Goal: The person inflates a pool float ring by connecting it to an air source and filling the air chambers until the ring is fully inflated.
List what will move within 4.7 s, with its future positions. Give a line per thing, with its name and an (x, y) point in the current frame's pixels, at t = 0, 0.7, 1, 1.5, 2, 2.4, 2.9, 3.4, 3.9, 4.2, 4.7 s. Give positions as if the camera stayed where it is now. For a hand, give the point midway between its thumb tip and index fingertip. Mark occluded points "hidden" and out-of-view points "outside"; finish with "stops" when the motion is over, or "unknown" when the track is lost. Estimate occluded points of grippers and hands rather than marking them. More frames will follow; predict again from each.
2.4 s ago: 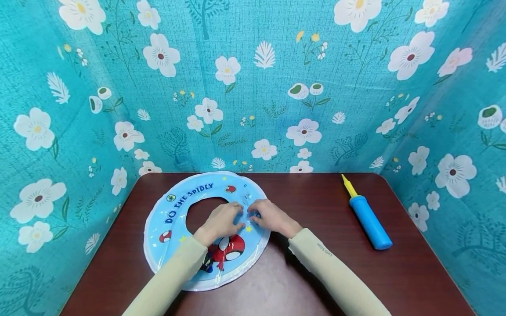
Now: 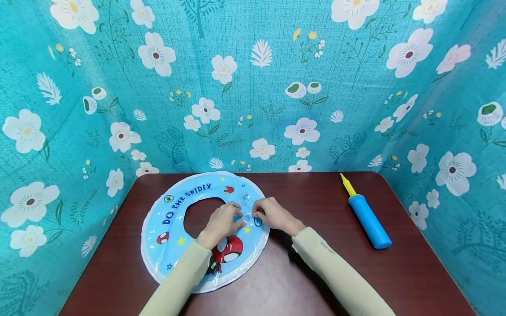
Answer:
right hand: (257, 215) (261, 216) (274, 211) (311, 200) (347, 196) (364, 206) (370, 217) (369, 218) (373, 214) (372, 214) (364, 209)

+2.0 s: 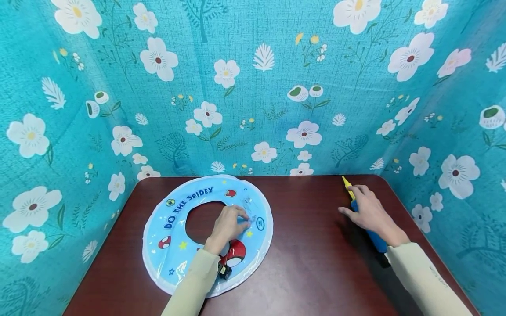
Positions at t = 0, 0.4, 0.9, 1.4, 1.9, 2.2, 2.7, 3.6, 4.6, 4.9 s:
blue hand pump with yellow nozzle: (368, 220) (370, 220) (370, 220) (370, 220) (372, 218) (372, 217) (367, 212) (348, 205) (313, 211) (306, 215)
right hand: (349, 198) (367, 209) (372, 219) (372, 221) (376, 216) (375, 217) (367, 212) (348, 209) (314, 217) (309, 220)

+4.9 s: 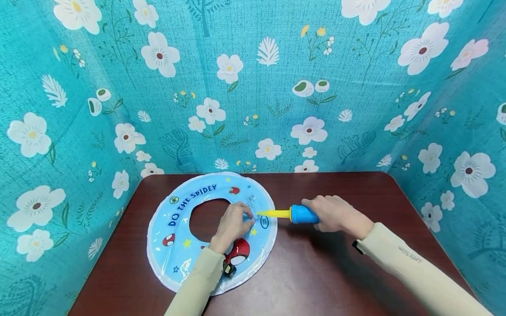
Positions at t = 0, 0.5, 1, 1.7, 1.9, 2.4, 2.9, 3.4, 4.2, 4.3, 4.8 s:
blue hand pump with yellow nozzle: (311, 214) (307, 215) (305, 211) (294, 203) (294, 202) (306, 206) (299, 199) (299, 199) (309, 213) (309, 213) (306, 207)
right hand: (314, 219) (311, 221) (309, 216) (298, 208) (299, 207) (307, 211) (299, 202) (300, 202) (317, 211) (317, 211) (313, 204)

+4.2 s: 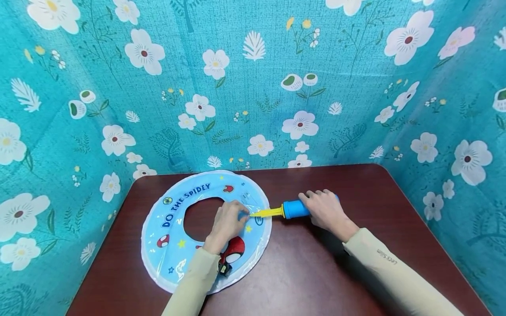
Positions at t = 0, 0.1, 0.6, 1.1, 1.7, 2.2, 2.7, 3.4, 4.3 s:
blue hand pump with yellow nozzle: (303, 208) (303, 208) (299, 202) (301, 205) (301, 210) (313, 205) (330, 197) (313, 201) (325, 196)
left hand: (254, 216) (254, 216) (253, 216) (275, 212) (282, 216) (276, 213) stops
right hand: (310, 206) (310, 206) (306, 199) (309, 202) (311, 209) (327, 203) (351, 196) (326, 198) (343, 194)

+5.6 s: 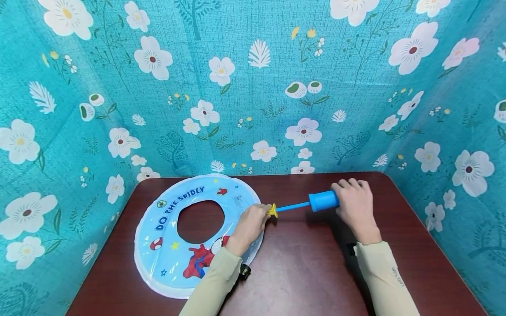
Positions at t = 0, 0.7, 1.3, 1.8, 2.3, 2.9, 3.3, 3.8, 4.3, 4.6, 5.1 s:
blue hand pump with yellow nozzle: (323, 201) (304, 207) (329, 200) (308, 206) (306, 206) (318, 200) (295, 208) (320, 200) (306, 204) (296, 209) (326, 199)
right hand: (341, 196) (315, 202) (347, 196) (320, 200) (321, 200) (333, 194) (307, 203) (338, 193) (318, 198) (307, 203) (344, 194)

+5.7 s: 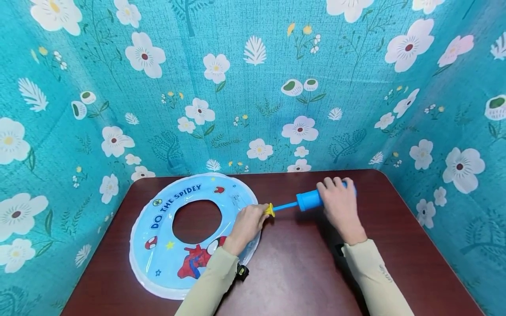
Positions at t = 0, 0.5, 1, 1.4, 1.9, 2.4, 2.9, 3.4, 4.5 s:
blue hand pump with yellow nozzle: (313, 199) (292, 208) (321, 197) (310, 200) (293, 208) (327, 196) (308, 202) (293, 208) (301, 203)
right hand: (329, 193) (304, 201) (339, 191) (325, 191) (305, 201) (344, 193) (322, 196) (304, 204) (314, 197)

